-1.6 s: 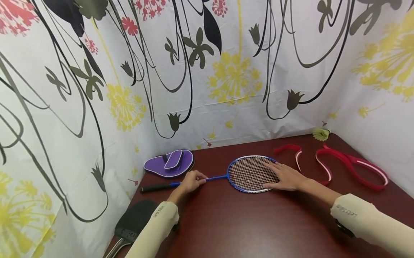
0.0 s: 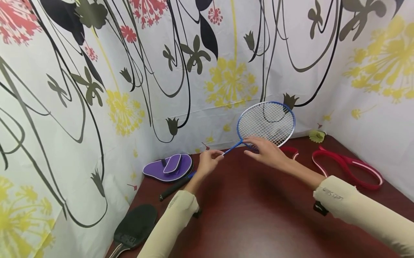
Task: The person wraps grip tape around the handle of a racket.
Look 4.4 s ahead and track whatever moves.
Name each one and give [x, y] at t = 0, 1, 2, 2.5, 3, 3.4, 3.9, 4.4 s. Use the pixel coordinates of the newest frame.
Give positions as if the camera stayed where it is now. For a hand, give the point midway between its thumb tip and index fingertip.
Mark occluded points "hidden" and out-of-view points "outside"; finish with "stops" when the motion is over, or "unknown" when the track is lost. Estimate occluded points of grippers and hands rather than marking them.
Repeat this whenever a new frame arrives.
blue badminton racket: [232, 148] [237, 116] [232, 105] stops
left hand: [228, 155] [239, 130] [242, 161] stops
right hand: [248, 147] [239, 122] [235, 110] [236, 113] [255, 128] [272, 139] [280, 148] [279, 156]

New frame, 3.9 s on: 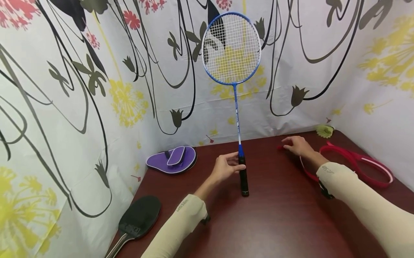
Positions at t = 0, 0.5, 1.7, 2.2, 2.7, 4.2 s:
right hand: [287, 144] [286, 151] [281, 147] [268, 150] [254, 151] [244, 156]

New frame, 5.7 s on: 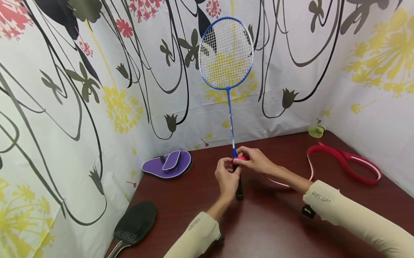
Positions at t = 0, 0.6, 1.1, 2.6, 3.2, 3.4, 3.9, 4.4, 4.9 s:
blue badminton racket: [230, 105] [219, 106] [218, 109] [208, 110] [211, 112] [210, 112] [208, 113] [210, 116] [214, 112]

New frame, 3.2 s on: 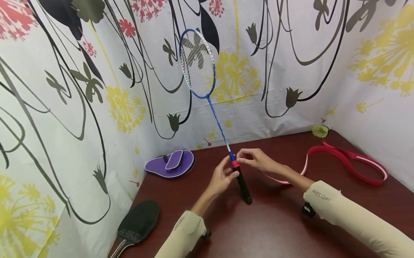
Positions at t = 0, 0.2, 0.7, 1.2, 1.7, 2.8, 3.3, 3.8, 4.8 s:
blue badminton racket: [213, 111] [213, 111] [211, 113] [213, 116] [217, 112] [212, 116] [209, 116] [208, 116] [206, 119]
red grip tape strip: [325, 149] [325, 149] [326, 149] [324, 150] [324, 150] [320, 151] stops
left hand: [240, 163] [239, 163] [241, 161] [240, 163] [239, 163] [234, 156] [233, 156] stops
right hand: [241, 161] [241, 161] [242, 161] [241, 165] [241, 164] [238, 168] stops

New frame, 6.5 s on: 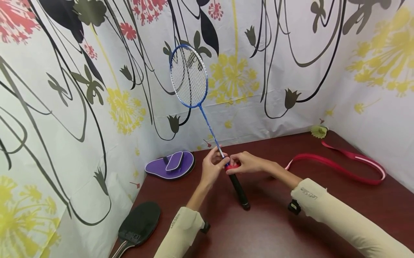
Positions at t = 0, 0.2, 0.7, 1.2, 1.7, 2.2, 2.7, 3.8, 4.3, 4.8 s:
blue badminton racket: [206, 120] [203, 121] [200, 126] [195, 126] [195, 127] [194, 127] [192, 131] [195, 126] stops
red grip tape strip: [314, 158] [314, 158] [313, 159] [312, 161] [311, 162] [310, 163] [310, 164] [310, 171] stops
left hand: [229, 151] [230, 152] [228, 155] [224, 153] [222, 153] [220, 152] [221, 154] stops

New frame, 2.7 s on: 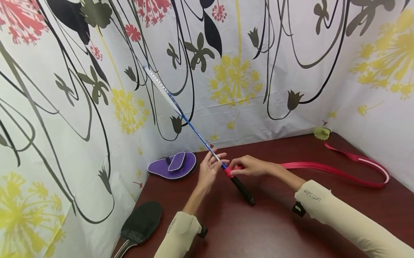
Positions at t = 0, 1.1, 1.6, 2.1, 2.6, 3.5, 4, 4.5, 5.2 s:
blue badminton racket: [195, 131] [198, 127] [199, 125] [198, 125] [199, 123] [195, 128] [194, 132] [193, 130] [191, 130]
red grip tape strip: [313, 166] [313, 172] [314, 173] [313, 175] [312, 176] stops

